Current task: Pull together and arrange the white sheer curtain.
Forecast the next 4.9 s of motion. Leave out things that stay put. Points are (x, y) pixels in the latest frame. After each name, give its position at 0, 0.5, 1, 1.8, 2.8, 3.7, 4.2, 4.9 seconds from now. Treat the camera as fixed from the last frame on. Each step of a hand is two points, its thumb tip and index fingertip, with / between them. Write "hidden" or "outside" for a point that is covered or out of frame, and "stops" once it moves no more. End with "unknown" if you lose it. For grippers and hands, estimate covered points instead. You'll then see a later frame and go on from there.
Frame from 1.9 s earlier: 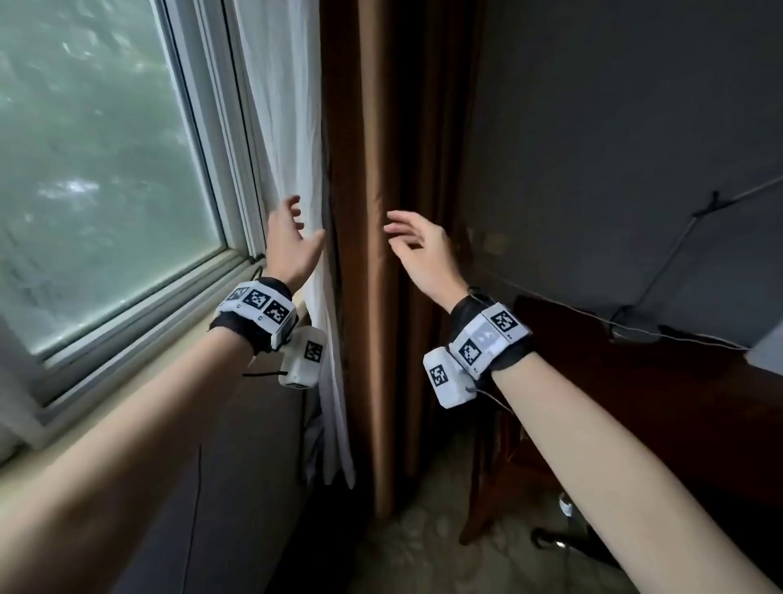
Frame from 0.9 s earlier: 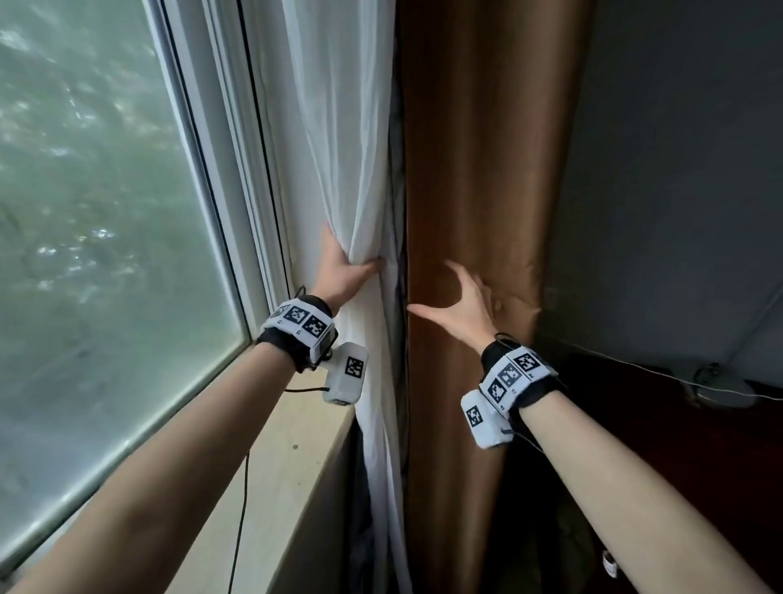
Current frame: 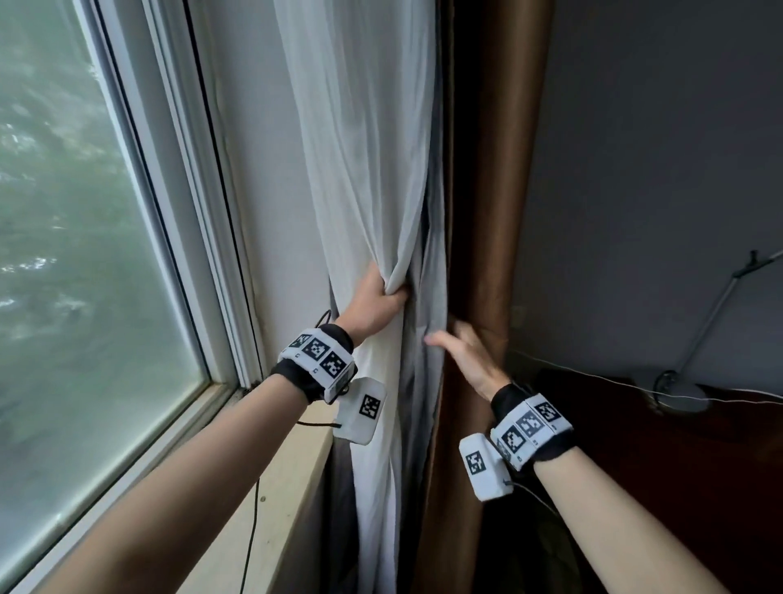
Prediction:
white sheer curtain: (382, 257) (428, 255) (458, 271) (448, 247) (456, 249) (470, 256) stops
brown curtain: (481, 276) (535, 278) (570, 276) (560, 256) (558, 256) (583, 248) (562, 247) (580, 242)
left hand: (408, 290)/(411, 267) (498, 265)/(501, 256) (393, 274)/(349, 250) (479, 227)/(483, 211) (488, 245)/(504, 252) (420, 232)/(421, 244) (517, 229)/(510, 240) (486, 265)/(515, 247)
right hand: (421, 335)/(422, 324) (439, 335)/(463, 294) (514, 307)/(525, 288) (489, 310)/(502, 278) (480, 283)/(495, 277) (505, 280)/(522, 265) (473, 285)/(497, 257) (497, 281)/(517, 274)

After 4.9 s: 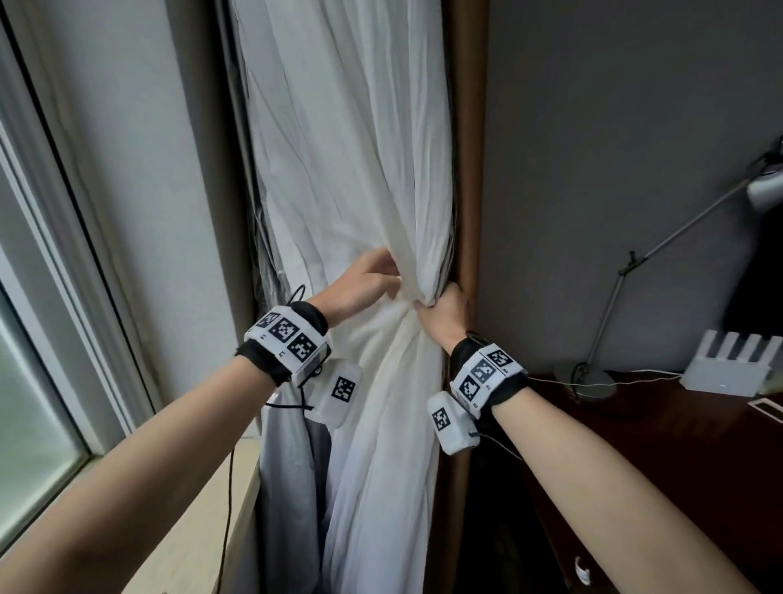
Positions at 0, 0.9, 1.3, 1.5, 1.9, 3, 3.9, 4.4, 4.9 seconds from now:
white sheer curtain: (379, 276) (393, 277) (386, 273) (381, 274) (389, 276) (407, 273) (381, 277) (385, 279) (392, 274)
brown curtain: (467, 269) (443, 251) stops
left hand: (396, 288)/(423, 267) (355, 280)/(351, 285) (374, 300)/(379, 295) (379, 274)/(375, 291) (395, 276)/(380, 292) (345, 264)/(346, 256) (377, 258)/(363, 274) (319, 278)/(278, 258) (330, 273)/(325, 273)
right hand: (413, 301)/(432, 292) (431, 299)/(451, 272) (397, 309)/(407, 274) (380, 327)/(380, 289) (372, 306)/(395, 288) (413, 292)/(423, 275) (355, 300)/(376, 284) (384, 287)/(401, 279) (391, 288)/(409, 282)

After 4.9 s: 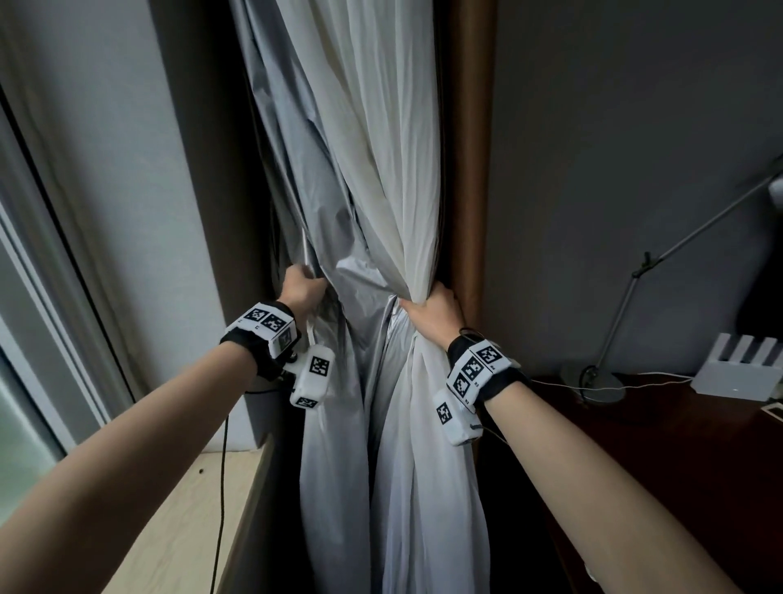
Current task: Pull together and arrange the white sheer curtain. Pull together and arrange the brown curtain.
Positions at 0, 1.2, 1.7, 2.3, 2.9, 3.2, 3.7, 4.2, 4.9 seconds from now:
white sheer curtain: (398, 282) (376, 285) (391, 291) (406, 282) (383, 281) (351, 287) (300, 302) (268, 293) (260, 297)
brown curtain: (467, 269) (467, 269) (467, 269) (467, 269) (467, 269) (467, 269) (467, 269) (373, 320) (313, 334)
left hand: (330, 280)/(325, 280) (366, 299)/(384, 295) (319, 293)/(281, 284) (341, 272)/(273, 283) (334, 264)/(348, 282) (372, 297)/(366, 268) (335, 305)/(302, 271) (311, 314)/(295, 281) (291, 323)/(306, 311)
right hand: (397, 297)/(416, 290) (360, 299)/(395, 292) (395, 301)/(420, 291) (411, 300)/(435, 288) (390, 304)/(414, 292) (354, 319)/(381, 295) (319, 376)/(338, 309) (412, 324)/(460, 290) (320, 395)/(305, 321)

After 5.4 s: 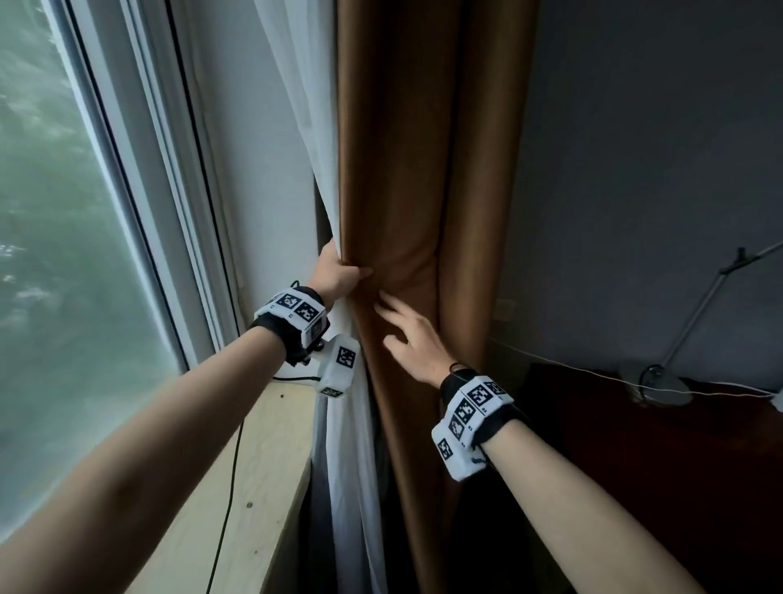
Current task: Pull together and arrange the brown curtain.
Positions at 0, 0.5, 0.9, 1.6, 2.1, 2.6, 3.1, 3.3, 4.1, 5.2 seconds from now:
white sheer curtain: (333, 251) (335, 249) (350, 238) (329, 245) (315, 248) (335, 237) (331, 238) (331, 244) (326, 248) (332, 252)
brown curtain: (416, 269) (463, 258) (520, 244) (485, 236) (453, 241) (468, 240) (463, 245) (462, 244) (445, 260) (467, 258)
left hand: (368, 275)/(361, 249) (369, 267)/(358, 239) (383, 259)/(365, 233) (373, 233)/(361, 244) (355, 266)/(345, 245) (369, 261)/(357, 235) (371, 263)/(365, 252) (373, 239)/(366, 234) (370, 266)/(352, 243) (384, 248)/(366, 238)
right hand: (387, 336)/(375, 304) (488, 279)/(493, 277) (470, 295)/(470, 297) (389, 319)/(365, 285) (440, 269)/(472, 251) (461, 281)/(466, 280) (390, 293)/(387, 284) (379, 300)/(375, 283) (445, 267)/(473, 256) (381, 343)/(364, 304)

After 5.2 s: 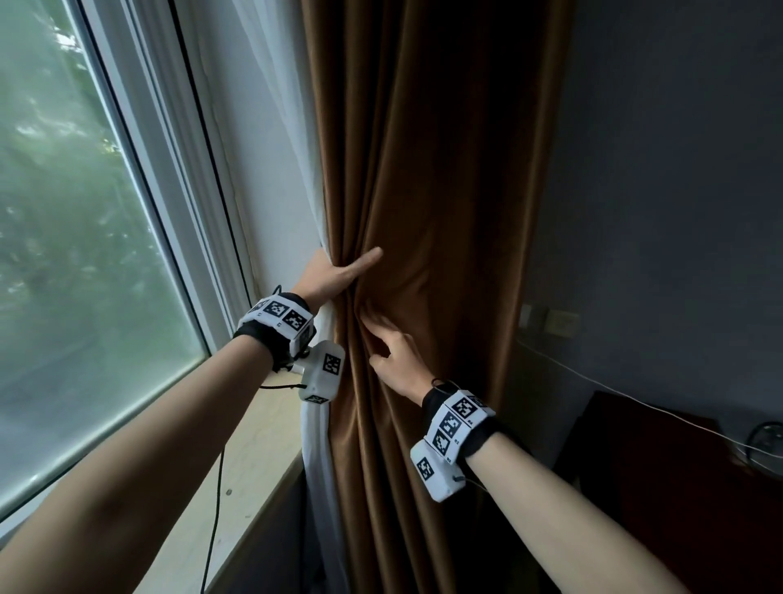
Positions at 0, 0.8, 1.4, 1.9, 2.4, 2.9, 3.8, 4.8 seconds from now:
white sheer curtain: (322, 251) (339, 242) (357, 243) (331, 263) (337, 251) (333, 249) (334, 248) (344, 257)
brown curtain: (418, 276) (436, 265) (439, 268) (422, 278) (425, 265) (425, 261) (417, 273) (434, 270)
left hand: (379, 250)/(365, 237) (381, 267)/(366, 247) (385, 276)/(380, 258) (391, 275)/(382, 262) (378, 262)/(359, 246) (375, 259)/(355, 252) (373, 273)/(361, 266) (375, 271)/(363, 256)
right hand: (374, 353)/(363, 309) (515, 280)/(511, 282) (416, 313)/(407, 312) (377, 349)/(368, 319) (431, 314)/(411, 301) (484, 268)/(508, 258) (397, 307)/(392, 306) (497, 297)/(486, 280)

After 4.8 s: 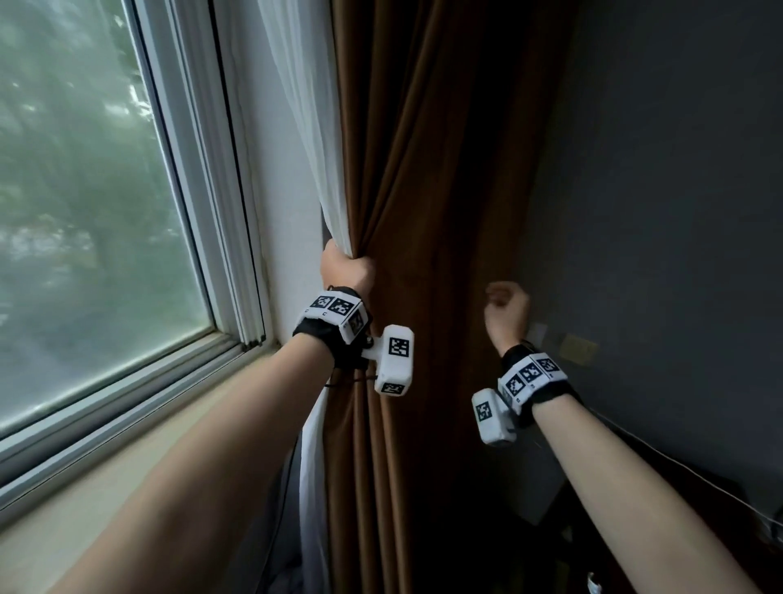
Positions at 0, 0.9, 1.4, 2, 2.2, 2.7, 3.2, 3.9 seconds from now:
white sheer curtain: (340, 245) (348, 242) (321, 240) (305, 238) (308, 245) (314, 242) (315, 239) (302, 237)
brown curtain: (428, 269) (435, 265) (429, 263) (410, 260) (418, 261) (423, 254) (418, 250) (412, 244)
left hand: (368, 262)/(360, 246) (388, 261)/(381, 245) (372, 266)/(369, 248) (366, 252)/(349, 241) (364, 250)/(347, 239) (367, 245)/(351, 238) (369, 243)/(350, 237) (363, 248)/(352, 242)
right hand: (494, 308)/(486, 288) (466, 295)/(461, 290) (406, 301)/(399, 290) (375, 320)/(363, 283) (405, 304)/(388, 288) (484, 261)/(523, 254) (445, 272)/(443, 290) (364, 321)/(356, 285)

